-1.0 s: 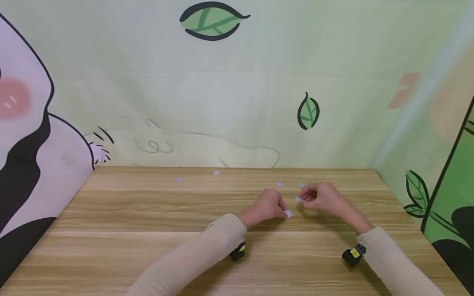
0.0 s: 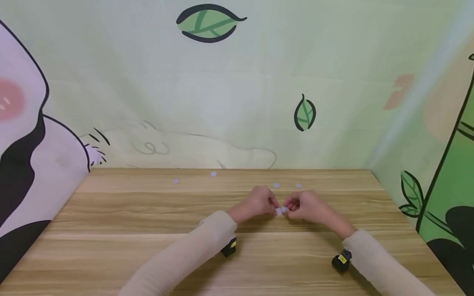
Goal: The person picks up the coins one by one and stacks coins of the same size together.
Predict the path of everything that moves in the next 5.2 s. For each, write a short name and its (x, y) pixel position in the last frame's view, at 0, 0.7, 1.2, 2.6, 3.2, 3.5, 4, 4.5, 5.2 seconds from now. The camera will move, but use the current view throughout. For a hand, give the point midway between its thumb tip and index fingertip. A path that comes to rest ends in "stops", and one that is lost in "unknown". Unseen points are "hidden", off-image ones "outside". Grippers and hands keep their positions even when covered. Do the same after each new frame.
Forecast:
left hand: (272, 207) (270, 206) (269, 206) (266, 205) (229, 180) (216, 171) stops
right hand: (280, 205) (273, 206) (274, 205) (271, 208) stops

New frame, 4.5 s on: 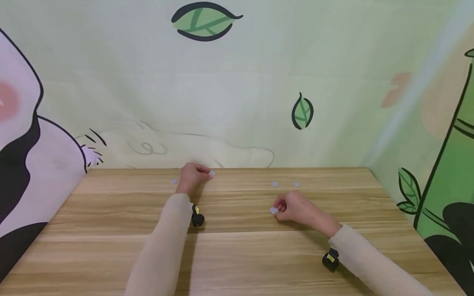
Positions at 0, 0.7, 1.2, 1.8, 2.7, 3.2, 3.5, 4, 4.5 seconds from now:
medium silver coin: (212, 173) (213, 174) (213, 174) (214, 172) (217, 167) (222, 166) (225, 168) (234, 181) (237, 188)
left hand: (211, 171) (212, 172) (212, 172) (212, 171) (215, 166) (220, 164) (223, 166) (231, 178) (234, 185)

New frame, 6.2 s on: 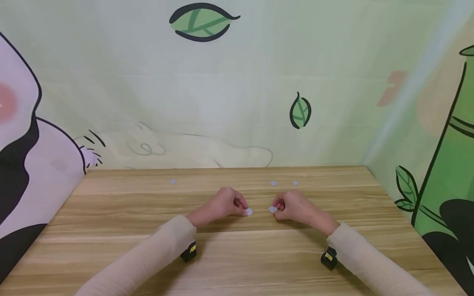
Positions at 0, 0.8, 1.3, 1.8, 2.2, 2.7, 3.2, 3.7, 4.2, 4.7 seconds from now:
right hand: (270, 206) (269, 206) (268, 206) (272, 202) (276, 177) (274, 172) (270, 179) stops

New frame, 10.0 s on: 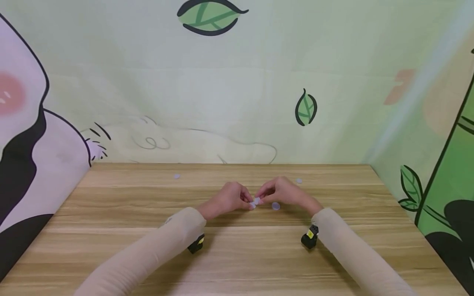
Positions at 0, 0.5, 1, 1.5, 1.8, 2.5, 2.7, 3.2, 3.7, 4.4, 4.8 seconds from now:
left hand: (249, 201) (249, 201) (247, 202) (248, 201) (247, 202) (246, 203) (246, 203) (246, 202) (241, 198) (209, 189) (195, 182)

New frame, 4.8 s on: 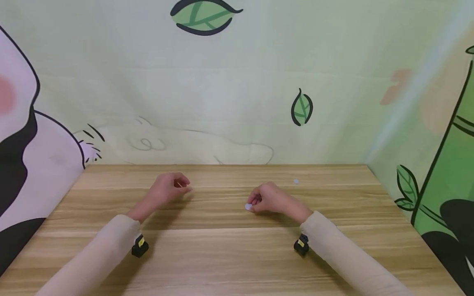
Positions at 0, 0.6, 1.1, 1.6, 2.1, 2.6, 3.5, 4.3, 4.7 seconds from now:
small silver coin: (172, 178) (172, 178) (172, 178) (173, 178) (174, 178) (174, 179) (176, 178) (190, 184) (193, 185)
left hand: (191, 184) (177, 178) (176, 175) (176, 174) (177, 175) (176, 176) (179, 176) (192, 183) (194, 184)

